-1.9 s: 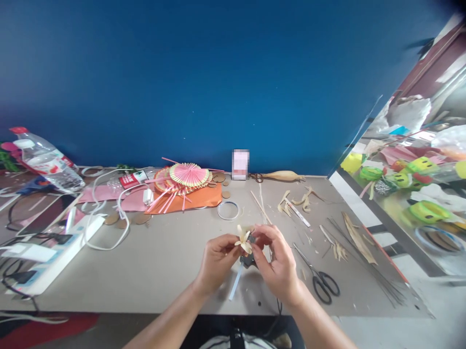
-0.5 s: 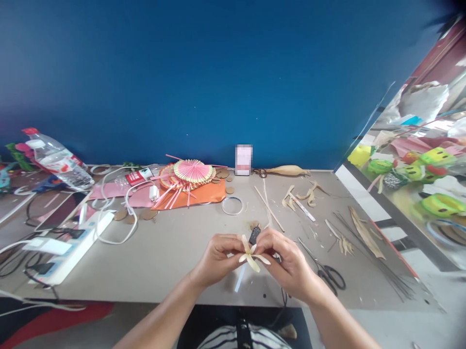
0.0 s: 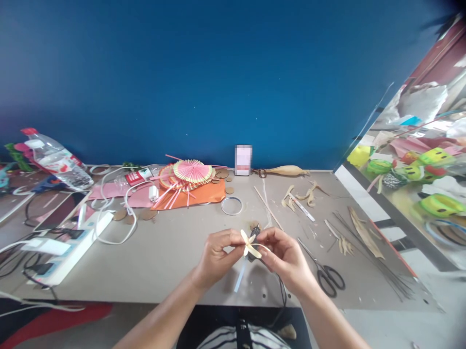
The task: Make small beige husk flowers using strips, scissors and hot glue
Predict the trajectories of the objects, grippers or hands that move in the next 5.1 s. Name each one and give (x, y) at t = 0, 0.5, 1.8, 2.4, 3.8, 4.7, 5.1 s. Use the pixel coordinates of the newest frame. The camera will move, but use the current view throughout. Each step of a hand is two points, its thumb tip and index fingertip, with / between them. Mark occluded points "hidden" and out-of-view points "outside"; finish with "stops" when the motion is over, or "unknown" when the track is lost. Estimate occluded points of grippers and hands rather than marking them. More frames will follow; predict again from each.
beige husk flower: (249, 245) (243, 231) (241, 231) (244, 229) (232, 218) (238, 221) (238, 222)
black hot glue gun: (253, 247) (253, 247) (253, 247) (253, 247) (274, 231) (266, 246) (267, 246)
left hand: (246, 247)/(251, 248) (247, 236)/(250, 240) (244, 234)/(247, 240) (247, 234)/(246, 241) (234, 224)/(231, 225) (238, 226)/(235, 228) (238, 227)/(236, 228)
right hand: (258, 248)/(258, 242) (265, 237)/(269, 240) (251, 242)/(253, 245) (257, 238)/(252, 240) (281, 247)/(277, 240) (265, 260)/(263, 260) (266, 259)/(265, 263)

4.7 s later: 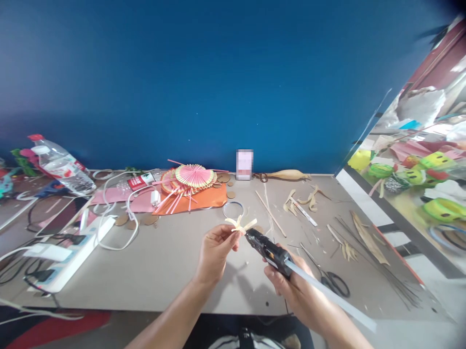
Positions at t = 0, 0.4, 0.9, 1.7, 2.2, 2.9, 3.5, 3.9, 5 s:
right hand: (268, 267)/(266, 267) (269, 266)/(269, 270) (270, 265)/(271, 272) (274, 263)/(273, 273) (274, 265)/(272, 273) (274, 264)/(279, 282) stops

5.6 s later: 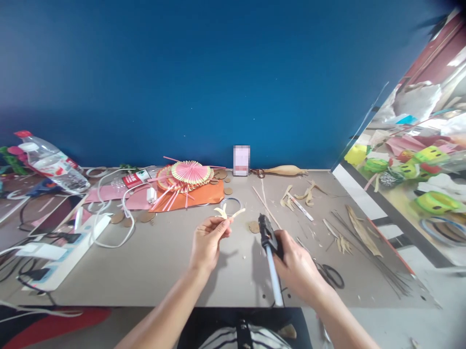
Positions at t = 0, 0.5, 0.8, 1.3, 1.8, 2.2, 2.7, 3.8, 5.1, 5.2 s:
beige husk flower: (228, 214) (239, 221) (248, 228) (252, 230) (254, 238) (257, 250) (262, 266) (264, 283) (257, 230) (256, 230)
black hot glue gun: (268, 238) (254, 244) (253, 248) stops
left hand: (230, 222)/(225, 222) (242, 227)/(237, 228) (251, 233)/(244, 233) (256, 240)/(250, 240) (258, 246)/(256, 251) (262, 257)/(259, 262) (265, 271)/(260, 279) (260, 277)/(266, 285) (253, 234)/(257, 237) (253, 234)/(257, 238)
right hand: (273, 250)/(273, 245) (262, 248)/(260, 239) (257, 234)/(254, 230) (258, 235)/(258, 238) (259, 242)/(262, 247) (262, 252)/(265, 254) (267, 269)/(261, 268) (266, 280)/(258, 274) (255, 238)/(255, 238) (255, 237)/(255, 238)

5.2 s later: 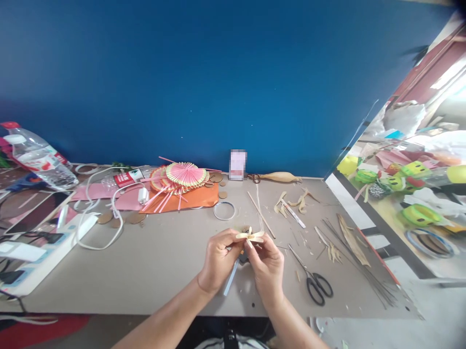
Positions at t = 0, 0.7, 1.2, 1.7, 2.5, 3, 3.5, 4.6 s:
beige husk flower: (249, 237) (249, 233) (250, 232) (249, 238) (250, 243) (250, 247) (252, 248) (250, 242)
left hand: (245, 240)/(250, 244) (252, 239)/(251, 243) (253, 238)/(254, 241) (251, 243)/(250, 246) (250, 248)/(248, 250) (250, 253)/(247, 254) (252, 254)/(251, 258) (248, 247)/(247, 251)
right hand: (247, 243)/(247, 244) (251, 241)/(249, 241) (251, 238)/(252, 241) (251, 242)/(251, 246) (252, 246)/(252, 249) (250, 254)/(250, 254) (252, 253)/(252, 256) (248, 246)/(249, 251)

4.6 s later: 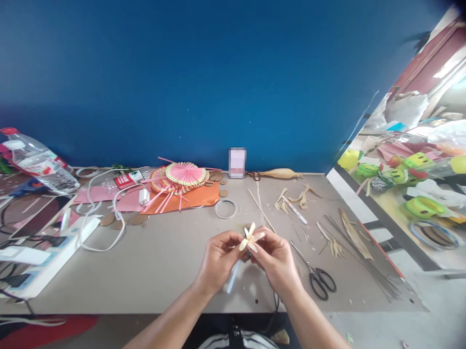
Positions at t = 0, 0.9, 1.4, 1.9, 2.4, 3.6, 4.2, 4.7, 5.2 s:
beige husk flower: (250, 239) (240, 230) (244, 235) (238, 226) (220, 216) (229, 219) stops
black hot glue gun: (247, 253) (247, 253) (247, 253) (247, 253) (249, 249) (253, 244) stops
left hand: (249, 244)/(247, 249) (244, 238)/(242, 240) (246, 240)/(242, 241) (240, 233)/(237, 237) (223, 223)/(221, 224) (230, 227)/(229, 230) stops
right hand: (249, 244)/(250, 249) (248, 240)/(247, 242) (247, 241)/(249, 244) (249, 238)/(252, 235) (262, 262)/(257, 251) (251, 259)/(254, 258) (251, 260)/(256, 261) (251, 258)/(256, 259) (250, 259)/(254, 259)

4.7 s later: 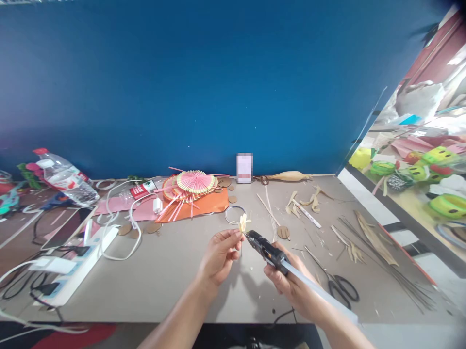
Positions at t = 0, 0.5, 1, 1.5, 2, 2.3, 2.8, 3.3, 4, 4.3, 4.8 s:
black hot glue gun: (267, 252) (267, 252) (267, 254) (268, 254) (270, 254) (269, 254) (267, 256) (322, 240) (282, 226) (272, 229) (261, 256)
right hand: (266, 266)/(270, 266) (264, 266)/(268, 266) (264, 267)/(271, 269) (265, 268)/(273, 272) (265, 269)/(274, 273) (264, 270)/(273, 273) (264, 270)/(272, 271) (301, 244)/(299, 244) (285, 234)/(286, 229) (275, 239)/(276, 236) (269, 272)/(270, 260)

